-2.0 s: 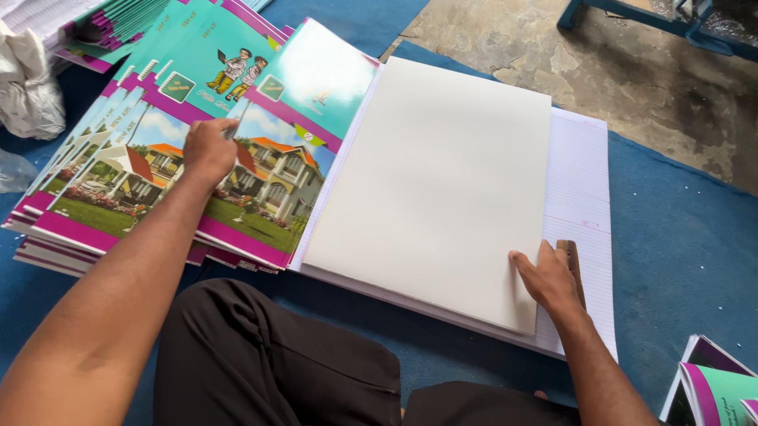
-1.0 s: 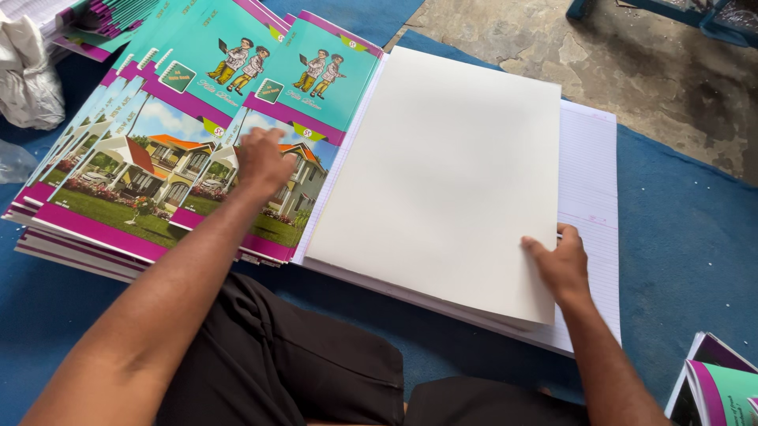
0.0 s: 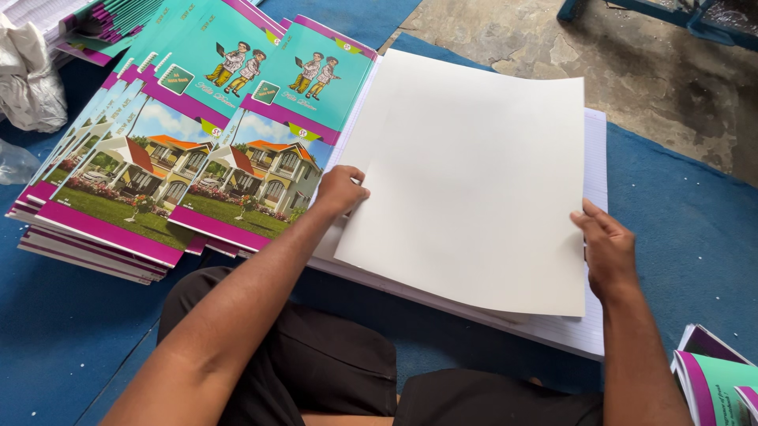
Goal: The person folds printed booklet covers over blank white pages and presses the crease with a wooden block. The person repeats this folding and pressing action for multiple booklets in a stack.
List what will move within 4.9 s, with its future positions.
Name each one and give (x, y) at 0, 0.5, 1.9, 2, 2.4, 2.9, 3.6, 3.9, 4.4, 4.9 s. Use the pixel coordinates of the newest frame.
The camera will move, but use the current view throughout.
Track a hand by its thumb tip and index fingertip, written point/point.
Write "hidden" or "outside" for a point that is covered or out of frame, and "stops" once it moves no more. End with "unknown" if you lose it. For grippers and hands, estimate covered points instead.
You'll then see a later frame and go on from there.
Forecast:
teal and magenta printed booklet cover: (468, 187) (457, 183) (444, 156) (446, 152) (444, 156) (441, 162) (438, 165) (439, 167) (440, 165) (442, 161)
left hand: (368, 194)/(362, 180) (368, 193)/(369, 188) (406, 168)/(404, 171) (405, 170)/(403, 172) (403, 171)/(400, 174) (381, 177)/(374, 170) (375, 174)/(371, 166) (377, 173)/(374, 166) (408, 196)/(407, 180) (416, 227)/(430, 159)
right hand: (574, 214)/(581, 201) (559, 202)/(558, 175) (415, 176)/(415, 154) (432, 165)/(435, 137) (439, 163)/(469, 129) (430, 174)/(458, 139) (423, 175)/(450, 142) (422, 175)/(449, 142) (424, 176)/(450, 146) (426, 182)/(448, 148)

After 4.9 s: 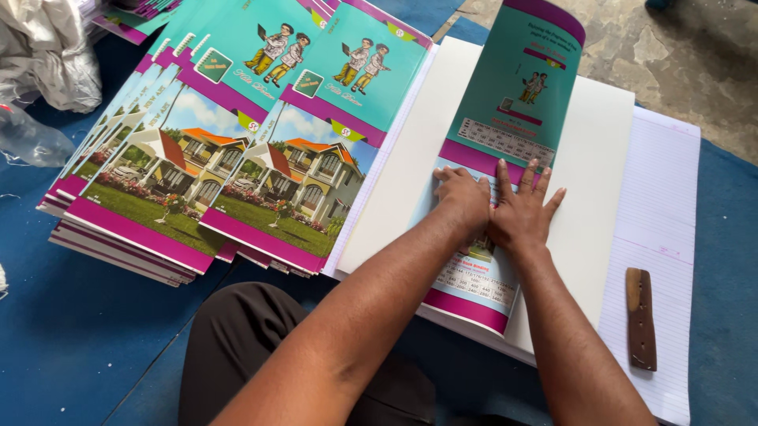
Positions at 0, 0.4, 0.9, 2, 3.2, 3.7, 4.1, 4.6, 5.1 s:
brown wooden block: (641, 318) (641, 318) hidden (603, 246) (547, 134) (565, 93) (575, 81) (566, 99) (546, 135)
left hand: (461, 249)/(482, 173) (459, 249)/(483, 172) (463, 250)/(484, 175) (462, 249)/(481, 175) (454, 249)/(488, 174) (471, 231)/(485, 174) (470, 237)/(483, 175) (472, 234)/(483, 177) (451, 245)/(485, 171)
right hand: (474, 197)/(502, 161) (472, 202)/(501, 165) (554, 228)/(558, 216) (601, 254)/(598, 234) (556, 149)/(547, 125) (570, 112)/(571, 83) (575, 100)/(584, 74) (568, 115)/(574, 87) (548, 152)/(549, 124)

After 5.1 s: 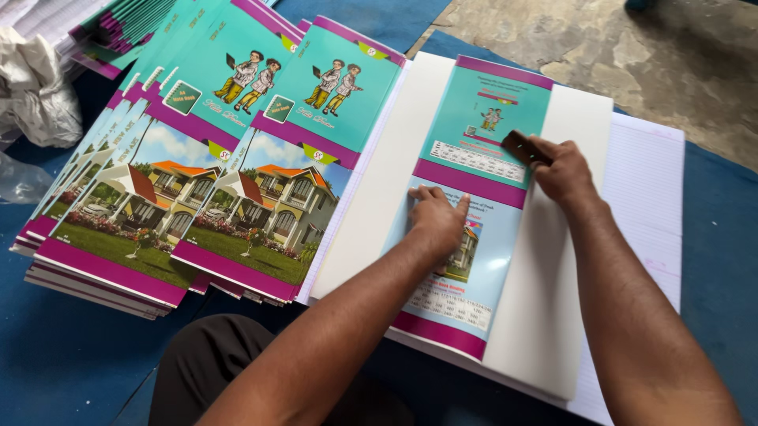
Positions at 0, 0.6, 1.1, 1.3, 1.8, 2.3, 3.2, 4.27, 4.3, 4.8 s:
teal and magenta printed booklet cover: (468, 194) (466, 196) (464, 203) (462, 205) (471, 203) (470, 207) (463, 206) (365, 168) (358, 167) (307, 162)
brown wooden block: (528, 151) (512, 234) (496, 317) (493, 345) (498, 361) (596, 318) (640, 340) stops
left hand: (434, 271)/(466, 192) (433, 273)/(462, 192) (433, 276)/(461, 195) (433, 276)/(459, 196) (440, 270)/(453, 212) (501, 283)/(480, 247) (497, 278)/(502, 260) (335, 170)/(329, 117) (330, 170)/(321, 118) (246, 170)/(243, 131)
right hand: (533, 168)/(533, 138) (520, 242)/(506, 210) (506, 321)/(483, 292) (505, 350)/(476, 322) (520, 361)/(484, 337) (589, 308)/(594, 278) (562, 305)/(597, 281) (556, 304)/(589, 282) stops

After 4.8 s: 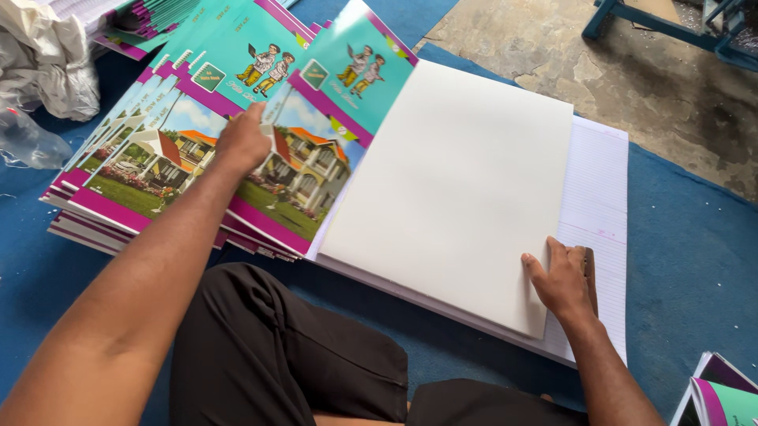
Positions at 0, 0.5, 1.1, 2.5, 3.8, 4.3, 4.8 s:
teal and magenta printed booklet cover: (456, 193) (456, 193) (451, 187) (489, 195) (472, 162) (466, 160) (458, 167)
left hand: (261, 134)/(260, 101) (248, 152)/(244, 119) (283, 147)/(284, 115) (393, 197)/(386, 187) (433, 174)/(429, 179) (421, 171)/(421, 175) (408, 182)/(392, 171)
right hand: (526, 258)/(554, 241) (521, 252)/(567, 250) (527, 246)/(554, 240) (601, 232)/(604, 220) (441, 205)/(439, 180) (467, 163)/(498, 128) (450, 174)/(479, 141)

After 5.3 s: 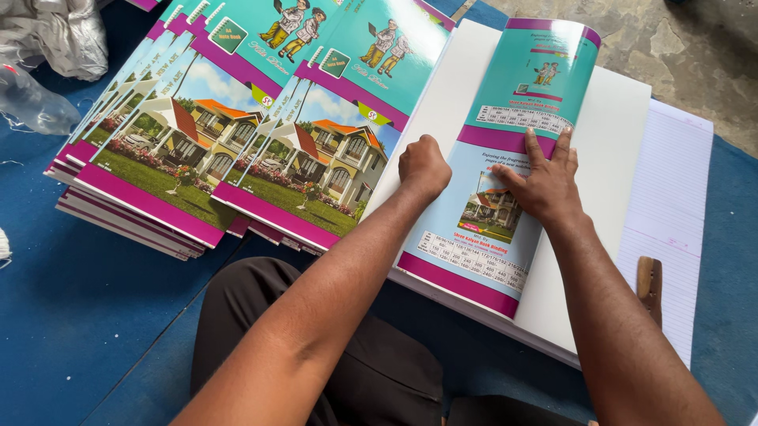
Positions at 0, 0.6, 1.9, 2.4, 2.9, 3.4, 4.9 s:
brown wooden block: (650, 291) (650, 291) (650, 291) (650, 291) (650, 291) (680, 289) (580, 128)
left hand: (433, 165)/(430, 156) (440, 162)/(444, 148) (490, 227)/(492, 159) (493, 227)/(496, 160) (491, 226)/(494, 160) stops
right hand: (490, 171)/(527, 133) (487, 173)/(524, 135) (487, 181)/(518, 146) (542, 199)/(553, 181) (638, 276)/(679, 270) (636, 277)/(644, 273) (572, 153)/(564, 124)

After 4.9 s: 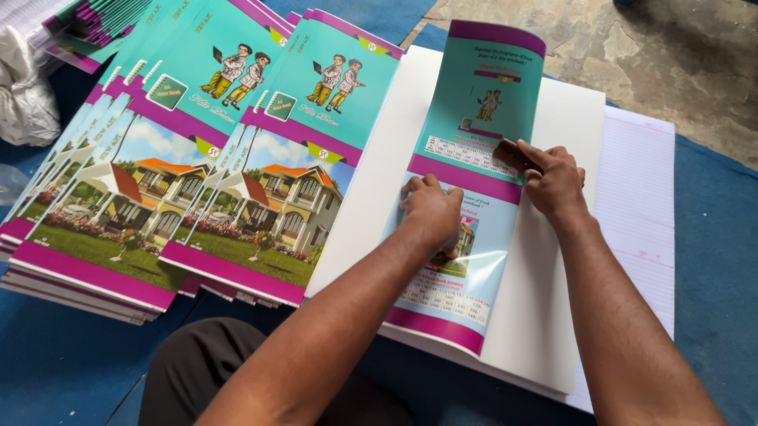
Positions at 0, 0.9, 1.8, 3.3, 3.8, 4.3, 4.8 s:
teal and magenta printed booklet cover: (464, 189) (464, 191) (461, 194) (458, 198) stops
brown wooden block: (521, 160) (539, 88) (539, 86) (518, 298) (517, 386) (526, 406) (658, 361)
left hand: (450, 259)/(450, 191) (449, 257)/(449, 186) (447, 258)/(448, 187) (449, 254)/(438, 190) (451, 254)/(438, 191) (451, 241)/(447, 213) (499, 279)/(477, 221)
right hand: (532, 173)/(520, 144) (546, 112)/(551, 83) (549, 112)/(548, 86) (510, 276)/(490, 248) (512, 339)/(475, 314) (512, 356)/(479, 330) (609, 301)/(629, 273)

